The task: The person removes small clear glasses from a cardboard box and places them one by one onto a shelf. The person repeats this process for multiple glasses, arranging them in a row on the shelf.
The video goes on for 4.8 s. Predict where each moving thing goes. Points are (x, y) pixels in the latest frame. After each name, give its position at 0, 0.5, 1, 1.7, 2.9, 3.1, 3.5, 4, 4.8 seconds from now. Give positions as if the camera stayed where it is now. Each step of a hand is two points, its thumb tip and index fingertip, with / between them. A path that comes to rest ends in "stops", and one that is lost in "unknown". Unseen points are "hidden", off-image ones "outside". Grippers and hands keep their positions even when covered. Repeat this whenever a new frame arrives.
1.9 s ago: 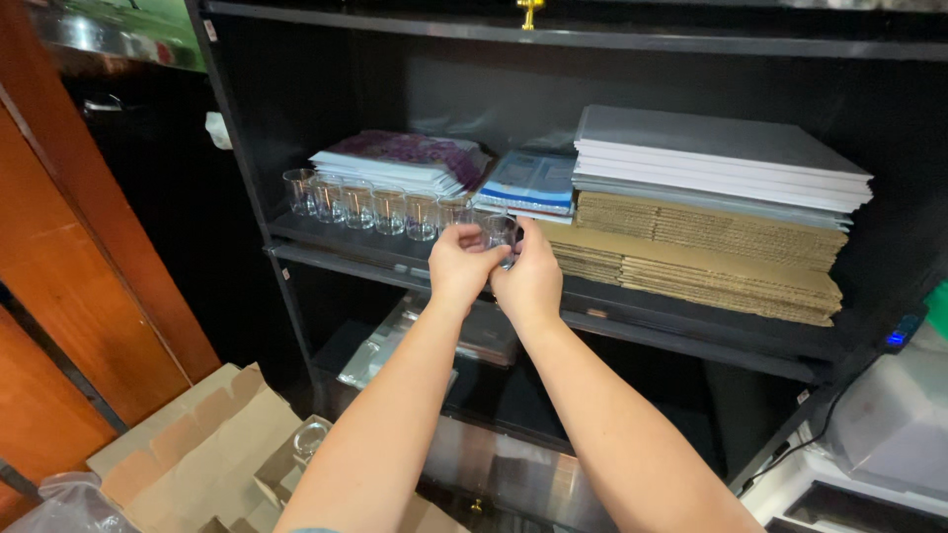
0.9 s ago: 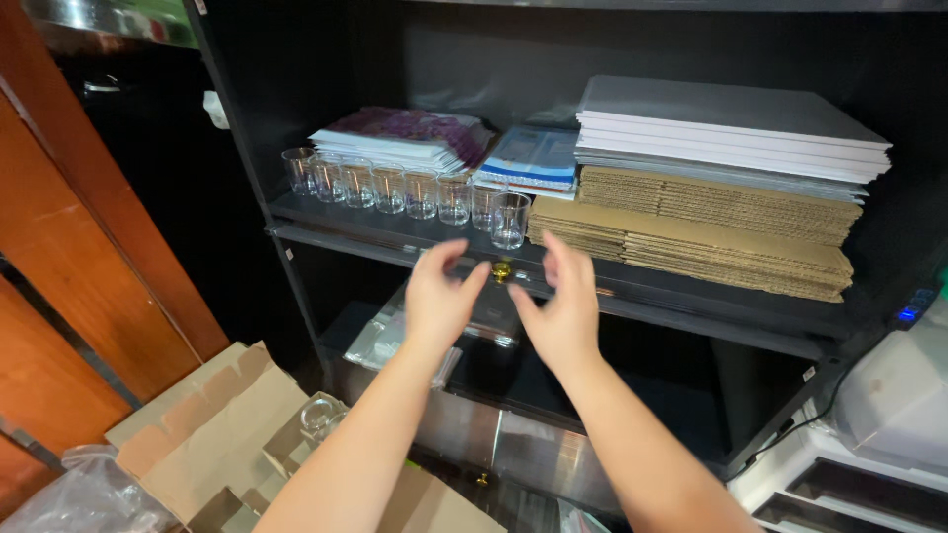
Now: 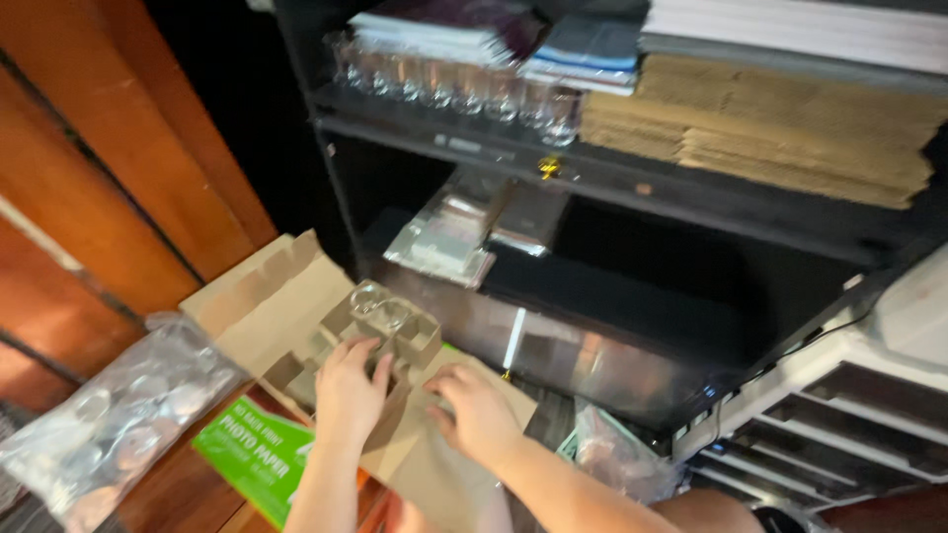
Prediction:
small clear glass: (390, 317) (393, 317) hidden hidden (376, 313) (385, 295) (469, 243) (626, 97) (629, 79)
left hand: (387, 359)/(379, 342) (390, 363)/(384, 350) (379, 368)/(379, 363) (388, 368)/(377, 355) (373, 323)/(365, 310) (377, 310)/(367, 287) (453, 251)/(441, 226) (617, 88)/(608, 70) (617, 82)/(610, 58)
right hand: (429, 410)/(428, 391) (398, 332)/(397, 318) (386, 316)/(384, 296) (394, 327)/(399, 318) (381, 340)/(382, 307) (373, 316)/(377, 275) (460, 266)/(482, 202) (617, 109)/(648, 70) (617, 105)/(655, 61)

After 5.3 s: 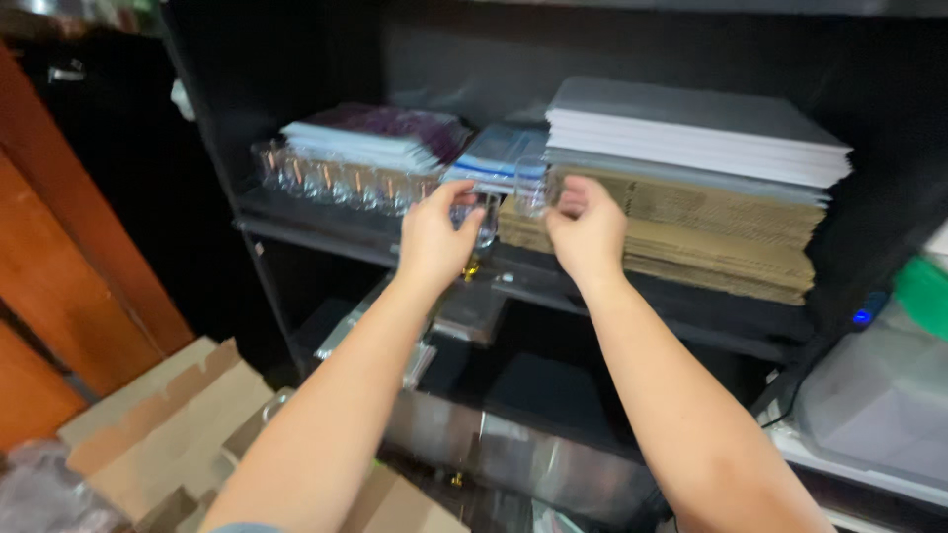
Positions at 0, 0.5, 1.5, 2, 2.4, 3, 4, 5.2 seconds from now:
small clear glass: (279, 406) (279, 406) (277, 428) (286, 405) (352, 360) (529, 246) (568, 185) (571, 191)
left hand: (479, 214)/(472, 186) (246, 404)/(242, 394) (280, 446)/(258, 425) (262, 420)/(249, 400) (340, 368)/(331, 341) (543, 255)/(491, 212) (568, 201)/(557, 184) (493, 275)/(474, 239)
right hand: (548, 214)/(571, 183) (352, 383)/(346, 369) (290, 444)/(273, 397) (273, 423)/(293, 375) (343, 388)/(352, 342) (531, 255)/(546, 234) (559, 204)/(588, 178) (586, 233)/(620, 203)

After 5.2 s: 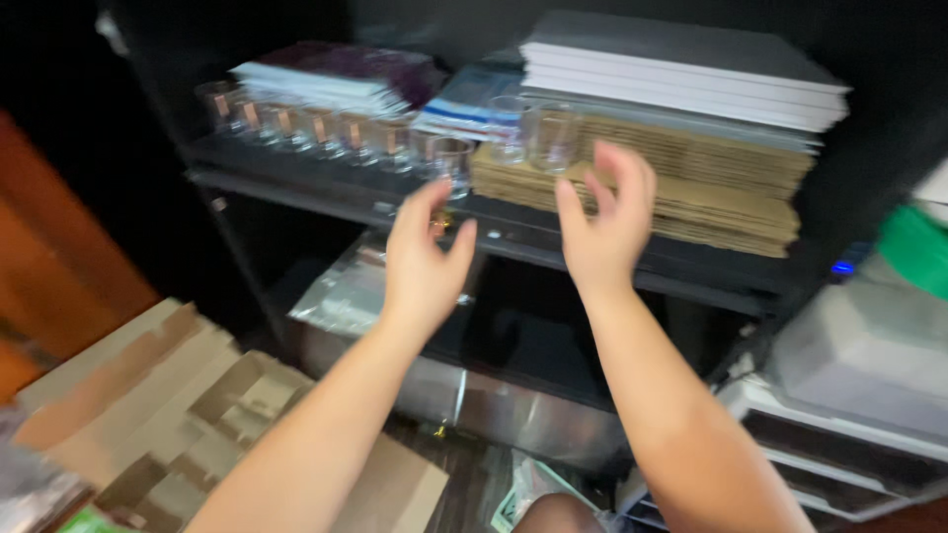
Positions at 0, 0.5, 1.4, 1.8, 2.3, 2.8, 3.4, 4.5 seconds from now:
cardboard box with dividers: (215, 444) (215, 444) (219, 468) (229, 472) (234, 469) (231, 469) (213, 457) (245, 439)
left hand: (469, 225)/(448, 186) (203, 457)/(186, 445) (131, 449)/(97, 439) (180, 485)/(151, 439) (165, 490)/(159, 447) (163, 463)/(182, 464) (171, 481)/(109, 456) (158, 436)/(142, 437)
right hand: (566, 181)/(601, 147) (466, 429)/(468, 427) (418, 484)/(406, 483) (416, 483)/(408, 482) (416, 481)/(411, 470) (365, 428)/(360, 425) (251, 484)/(248, 458) (327, 408)/(345, 393)

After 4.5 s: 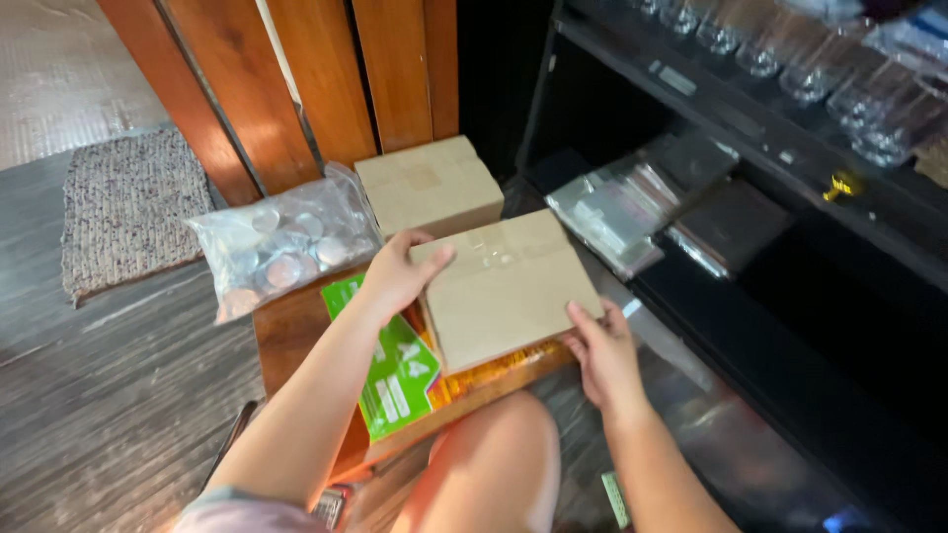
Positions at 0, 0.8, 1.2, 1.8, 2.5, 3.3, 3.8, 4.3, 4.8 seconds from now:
cardboard box with dividers: (504, 287) (469, 310) (469, 310) (469, 310) (469, 310) (470, 258) (424, 187) (428, 179) (428, 179)
cardboard box with dividers: (428, 188) (408, 165) (405, 162) (410, 158) (408, 139) (253, 228) (264, 242) (362, 239) (480, 275)
left hand: (453, 249)/(434, 241) (401, 207)/(373, 186) (401, 213)/(366, 194) (414, 194)/(379, 184) (377, 150)/(377, 164) (189, 280)/(211, 258) (198, 296)/(213, 284) (307, 297)/(310, 294) (444, 284)/(420, 279)
right hand: (572, 300)/(585, 295) (465, 174)/(477, 187) (461, 163)/(470, 177) (464, 162)/(470, 174) (480, 159)/(493, 158) (487, 312)/(474, 277) (451, 224)/(429, 197) (493, 248)/(474, 238) (545, 293)/(556, 274)

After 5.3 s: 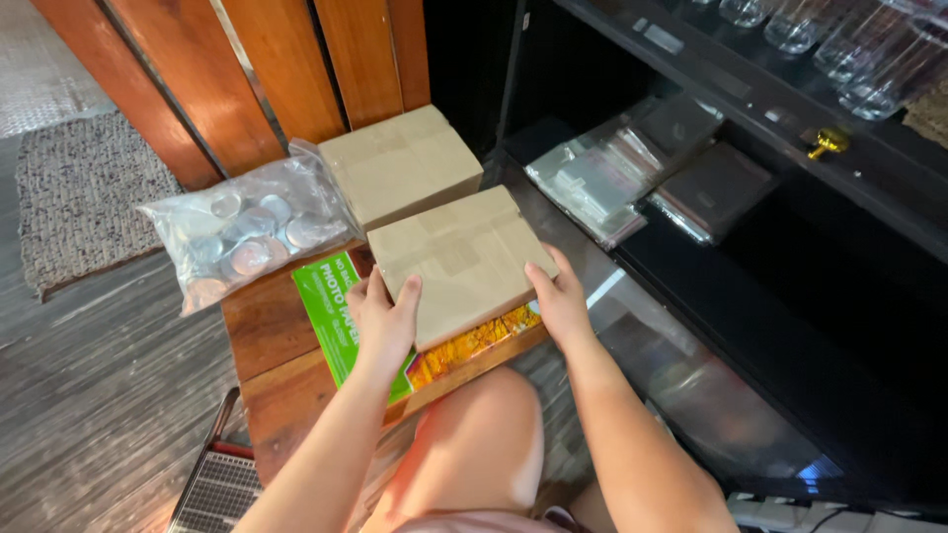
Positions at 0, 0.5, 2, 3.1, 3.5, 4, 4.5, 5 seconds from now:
left hand: (419, 280)/(385, 264) (398, 292)/(386, 260) (448, 239)/(451, 210) (453, 237)/(450, 210) (438, 186)/(439, 182) (424, 169)/(416, 159) (424, 157)/(417, 139) (421, 164)/(414, 141)
right hand: (527, 262)/(536, 242) (570, 262)/(560, 258) (462, 312)/(458, 270) (441, 311)/(445, 264) stops

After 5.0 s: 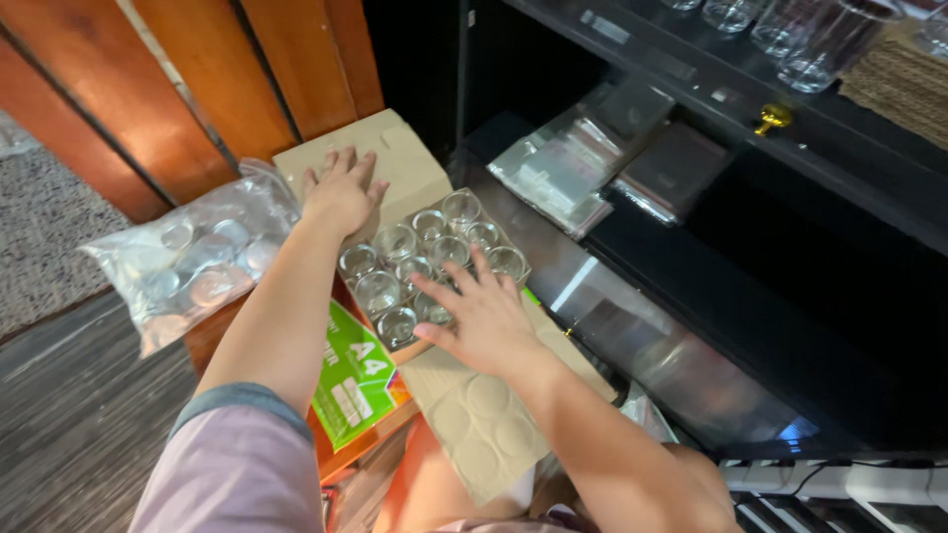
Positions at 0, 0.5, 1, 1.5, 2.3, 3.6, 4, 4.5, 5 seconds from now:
small clear glass: (505, 265) (509, 270) (512, 275) (508, 266) (504, 267) (931, 143) outside outside outside
left hand: (381, 179)/(372, 156) (388, 240)/(383, 220) (503, 309)/(502, 260) (502, 292)/(495, 250) (500, 303)/(499, 243) (944, 163)/outside outside outside outside
right hand: (416, 332)/(415, 279) (443, 293)/(452, 264) (513, 295)/(515, 253) (499, 286)/(508, 248) (498, 291)/(505, 252) (906, 180)/outside outside outside outside

